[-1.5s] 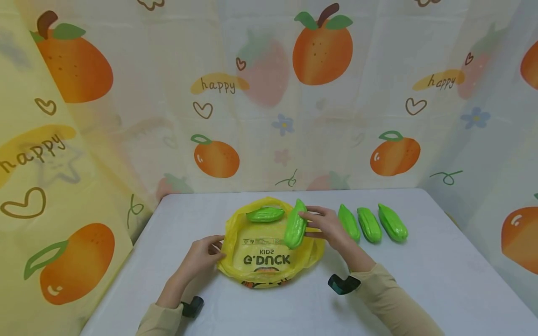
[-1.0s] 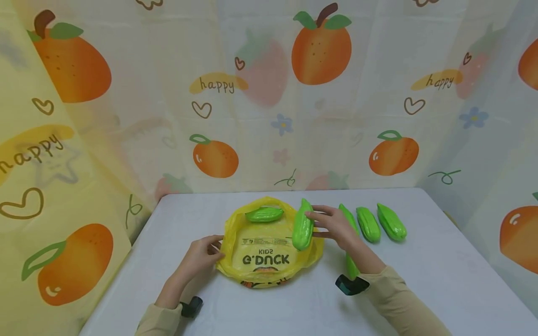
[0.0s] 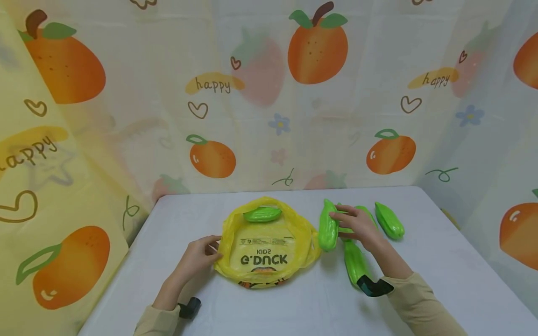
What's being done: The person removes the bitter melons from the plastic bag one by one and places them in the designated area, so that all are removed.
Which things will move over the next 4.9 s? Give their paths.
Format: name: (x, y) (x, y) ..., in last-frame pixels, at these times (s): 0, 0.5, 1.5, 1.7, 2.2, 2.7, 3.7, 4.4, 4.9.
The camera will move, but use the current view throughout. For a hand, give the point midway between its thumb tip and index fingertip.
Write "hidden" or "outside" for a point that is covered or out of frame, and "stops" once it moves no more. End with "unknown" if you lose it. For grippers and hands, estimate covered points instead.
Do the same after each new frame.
green bitter melon: (328, 226) (341, 228) (364, 236) (368, 238) (378, 248) (383, 258) (384, 267) stops
right hand: (326, 209) (340, 212) (360, 217) (364, 219) (373, 228) (376, 238) (374, 247) stops

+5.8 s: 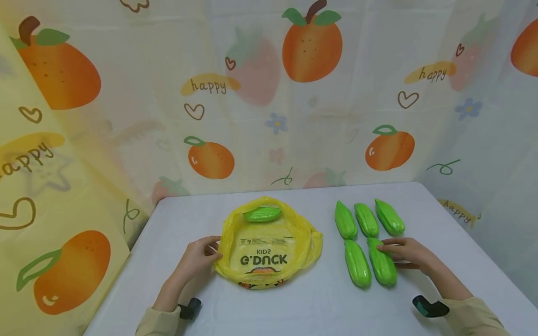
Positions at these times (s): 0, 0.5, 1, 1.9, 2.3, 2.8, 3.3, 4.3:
right hand: (374, 244) (374, 244) (382, 237) (362, 208) (339, 205) (309, 206) (284, 210) (271, 212)

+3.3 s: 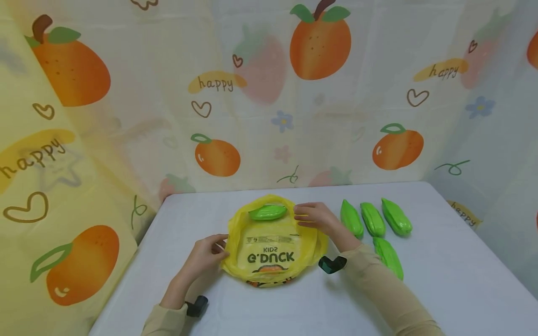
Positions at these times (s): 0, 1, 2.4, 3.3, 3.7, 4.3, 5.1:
green bitter melon: (269, 213) (269, 213) (263, 214) (263, 219) (265, 220) (265, 220) (275, 225)
right hand: (290, 208) (277, 210) (269, 209) (269, 210) (271, 209) (271, 208) (280, 211)

